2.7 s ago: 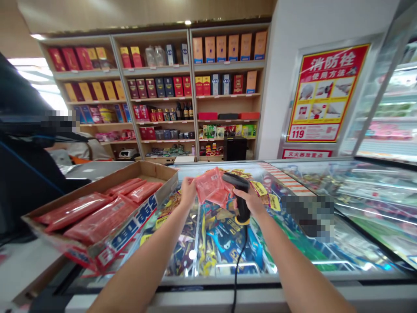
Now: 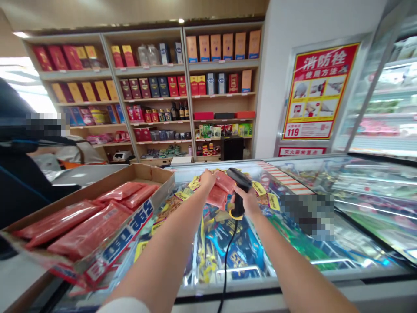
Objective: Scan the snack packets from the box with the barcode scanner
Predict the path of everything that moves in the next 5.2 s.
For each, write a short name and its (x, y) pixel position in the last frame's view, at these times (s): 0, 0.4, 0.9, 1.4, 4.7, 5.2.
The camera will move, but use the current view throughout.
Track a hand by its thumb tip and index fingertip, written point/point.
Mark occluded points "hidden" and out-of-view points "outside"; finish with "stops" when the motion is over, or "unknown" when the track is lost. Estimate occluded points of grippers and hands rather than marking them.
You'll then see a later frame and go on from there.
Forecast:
black and yellow barcode scanner: (239, 189) (237, 190) (225, 208) (221, 210) (212, 214) (209, 209)
red sausage packet: (224, 182) (217, 188) (195, 196) (192, 186) (122, 194) (122, 194)
red sausage packet: (217, 197) (217, 197) (217, 197) (217, 197) hidden (184, 183)
left hand: (216, 173)/(211, 173) (211, 193)/(205, 194) (189, 195)/(185, 198) (185, 192)/(183, 195) unknown
right hand: (233, 186)/(235, 191) (230, 188)/(231, 194) (214, 207)/(216, 214) (211, 212)/(214, 214) (202, 215)/(205, 215) (198, 208)/(201, 207)

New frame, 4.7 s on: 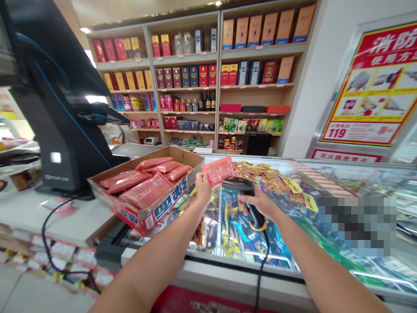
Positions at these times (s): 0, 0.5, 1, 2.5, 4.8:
black and yellow barcode scanner: (248, 197) (244, 193) (197, 173) hidden (276, 176)
red sausage packet: hidden (215, 167) (170, 168) (163, 169) (163, 169)
pile of yellow snack packets: (266, 179) (266, 179) (266, 179) (251, 173) (236, 204)
right hand: (238, 197)/(239, 197) (234, 189)/(234, 190) (187, 170)/(189, 173) unknown

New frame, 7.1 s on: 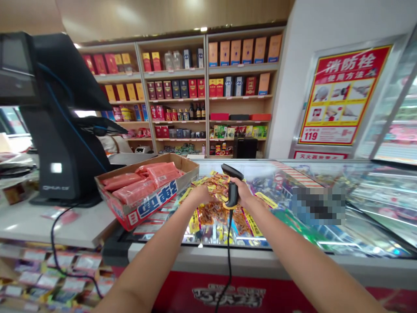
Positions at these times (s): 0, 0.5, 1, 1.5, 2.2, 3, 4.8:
black and yellow barcode scanner: (233, 183) (238, 183) (235, 188) (234, 187) (216, 171) (233, 184) (224, 195)
yellow snack packet: hidden (206, 181) (209, 171) (208, 170) (183, 164) hidden hidden
yellow snack packet: hidden hidden hidden hidden hidden (204, 188) (192, 176)
left hand: (218, 203)/(212, 198) (212, 178)/(206, 180) (205, 171)/(200, 174) (204, 171)/(200, 174) (188, 166)/(186, 168) (204, 188)/(198, 187) (195, 168)/(199, 170)
right hand: (230, 179)/(226, 182) (236, 175)/(232, 182) (226, 185)/(229, 189) (227, 184)/(229, 190) (209, 165)/(210, 170) (226, 181)/(229, 185) (216, 194)/(219, 198)

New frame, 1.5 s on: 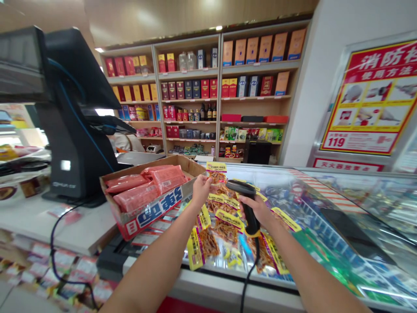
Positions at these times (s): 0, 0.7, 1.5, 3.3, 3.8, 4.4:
black and yellow barcode scanner: (247, 201) (226, 180) (245, 196) (235, 211) (233, 200) (226, 181)
yellow snack packet: (216, 177) (190, 168) hidden hidden hidden hidden
yellow snack packet: hidden hidden (211, 196) (198, 182) (205, 177) hidden
left hand: (213, 177)/(207, 180) (195, 170)/(192, 172) (211, 196)/(205, 194) (203, 174)/(207, 176) (202, 175)/(200, 177) (202, 170)/(202, 169)
right hand: (238, 196)/(240, 203) (219, 172)/(219, 178) (237, 192)/(240, 197) (225, 208)/(228, 213) (223, 197)/(227, 203) (218, 176)/(219, 180)

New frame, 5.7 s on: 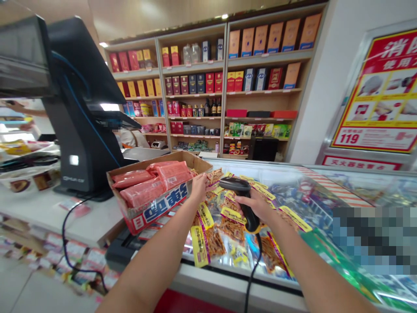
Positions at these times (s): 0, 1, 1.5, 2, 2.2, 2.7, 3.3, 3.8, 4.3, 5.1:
black and yellow barcode scanner: (244, 197) (241, 202) (241, 203) (239, 179) (225, 163) (244, 188) (246, 193) (246, 194) (241, 196) (244, 197)
right hand: (234, 198)/(238, 202) (234, 202)/(233, 204) (233, 202)/(234, 205) (230, 175)/(230, 178) (218, 159)/(219, 162) (236, 183)/(239, 189) (237, 190)/(240, 196) (238, 191)/(238, 194) (237, 189)/(233, 191) (234, 195)/(239, 203)

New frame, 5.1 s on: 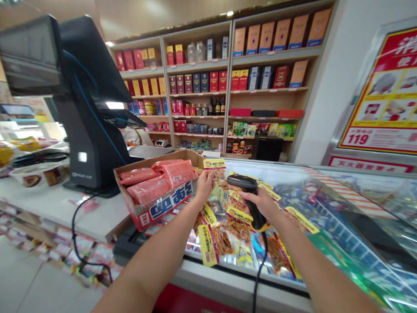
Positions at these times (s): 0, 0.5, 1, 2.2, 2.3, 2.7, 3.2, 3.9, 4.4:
black and yellow barcode scanner: (250, 197) (250, 196) (224, 166) (254, 187) (253, 188) (250, 189) (246, 191) (247, 195) (253, 187)
yellow snack packet: (215, 171) (213, 171) (205, 163) hidden hidden hidden hidden hidden hidden
yellow snack packet: hidden hidden hidden (216, 180) (217, 179) (228, 184) (234, 190) (221, 192) (218, 189)
left hand: (215, 170)/(211, 177) (213, 171)/(211, 177) (206, 161)/(202, 160) (216, 177)/(214, 177) (213, 174)/(211, 175) (222, 176)/(219, 179) (233, 179)/(237, 188) (220, 181)/(217, 182) (229, 216)/(228, 207)
right hand: (240, 194)/(245, 202) (239, 193)/(242, 201) (217, 162)/(219, 166) (245, 182)/(248, 191) (244, 183)/(247, 191) (243, 183)/(239, 182) (242, 184)/(235, 184) (238, 191)/(239, 194) (249, 182)/(244, 185)

